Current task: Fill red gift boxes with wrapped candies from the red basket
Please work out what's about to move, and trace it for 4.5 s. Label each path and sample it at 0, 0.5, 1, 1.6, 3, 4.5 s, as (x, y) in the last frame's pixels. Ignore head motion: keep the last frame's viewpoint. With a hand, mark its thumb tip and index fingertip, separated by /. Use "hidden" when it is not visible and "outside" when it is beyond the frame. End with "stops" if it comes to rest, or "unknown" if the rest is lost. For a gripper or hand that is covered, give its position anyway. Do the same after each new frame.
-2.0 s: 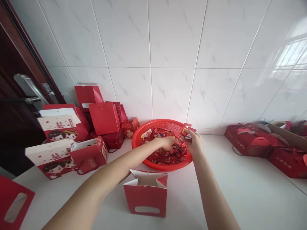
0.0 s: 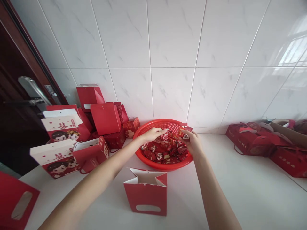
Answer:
bunch of red wrapped candies: (185, 133) (183, 133) (178, 131) (175, 130) (179, 130) (177, 130)
red and white candy packet: (164, 135) (165, 132) (161, 131) (154, 130) (154, 130) (155, 124)
left hand: (170, 131)/(166, 137) (169, 126)/(160, 133) unknown
right hand: (181, 130)/(184, 130) (177, 131)/(180, 131) (170, 132)/(173, 129) (161, 134)/(168, 128) (164, 134)/(171, 131) (162, 133)/(169, 130)

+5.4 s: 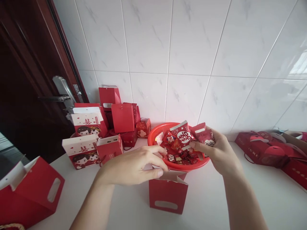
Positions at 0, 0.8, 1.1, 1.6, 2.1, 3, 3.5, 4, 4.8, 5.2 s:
red gift box with window: (168, 192) (174, 188) (173, 188) (174, 187) (174, 181) stops
bunch of red wrapped candies: (203, 135) (189, 158) (184, 157) (181, 156) (189, 143) (186, 147) (179, 153) (178, 153) (188, 154) (180, 155)
red and white candy packet: (183, 135) (176, 166) (171, 167) (170, 170) hidden hidden hidden hidden hidden hidden
left hand: (161, 171)/(167, 178) (164, 182)/(175, 163) (164, 179)/(169, 169) (164, 177)/(171, 165) (165, 167)/(179, 158) (167, 167)/(178, 159) (169, 167)/(175, 161) (166, 170)/(168, 164) (167, 168)/(177, 157) (167, 167)/(172, 161)
right hand: (190, 141)/(193, 138) (188, 163)/(180, 162) (184, 160)/(178, 161) (186, 163)/(181, 163) (174, 149)/(177, 145) (177, 143)/(176, 146) (170, 153)/(171, 158) (174, 154)/(175, 163) (180, 143)/(182, 147) (175, 152)/(174, 154)

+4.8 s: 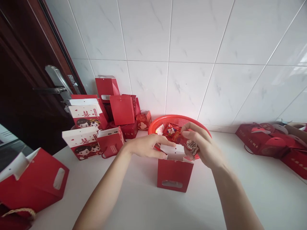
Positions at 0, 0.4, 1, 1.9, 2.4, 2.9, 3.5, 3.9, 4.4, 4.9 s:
red gift box with window: (175, 171) (174, 172) (173, 172) (173, 172) (158, 127) (162, 139) (180, 128) (172, 138) (176, 153) (182, 154)
bunch of red wrapped candies: (189, 145) (181, 146) (173, 157) hidden hidden hidden hidden hidden hidden hidden
left hand: (168, 158)/(178, 148) (168, 157)/(173, 151) (166, 155)/(179, 147) (167, 164)/(171, 165) (142, 116)/(141, 121) (151, 124)/(153, 128) (160, 122)/(156, 101) (162, 125)/(157, 103) (169, 134)/(167, 113) (174, 138)/(174, 115)
right hand: (181, 134)/(183, 137) (175, 143)/(175, 145) (179, 156)/(170, 166) (179, 152)/(178, 156) (179, 155)/(176, 121) (176, 163)/(168, 136) (182, 148)/(175, 132) (181, 158)/(170, 140) (187, 144)/(176, 134) (196, 132)/(191, 138)

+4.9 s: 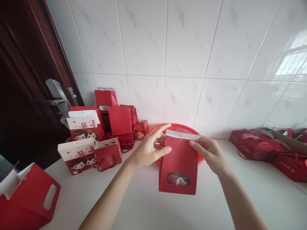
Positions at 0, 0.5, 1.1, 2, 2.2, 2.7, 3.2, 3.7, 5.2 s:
red gift box with window: (179, 162) (181, 170) (179, 171) (179, 169) (180, 167) (179, 166) (180, 162) (182, 162) (182, 163)
left hand: (172, 147)/(171, 125) (172, 149)/(176, 136) (171, 149)/(174, 144) (175, 144)/(175, 145) (176, 145)/(178, 144) (178, 142)/(177, 150) (172, 135)/(169, 146) (175, 139)/(177, 142) (175, 138)/(175, 146)
right hand: (191, 141)/(187, 146) (189, 143)/(181, 141) (186, 145)/(180, 145) (185, 145)/(180, 150) (187, 144)/(182, 149) (188, 143)/(183, 148) (190, 137)/(186, 145) (190, 136)/(189, 148) (191, 137)/(192, 148)

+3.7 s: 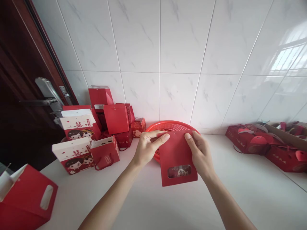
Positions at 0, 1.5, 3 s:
red gift box with window: (177, 158) (178, 159) (202, 169)
left hand: (171, 136)/(173, 138) (171, 134)/(171, 142) (185, 154)/(183, 140)
right hand: (186, 132)/(185, 144) (186, 133)/(187, 144) (206, 146)/(204, 153)

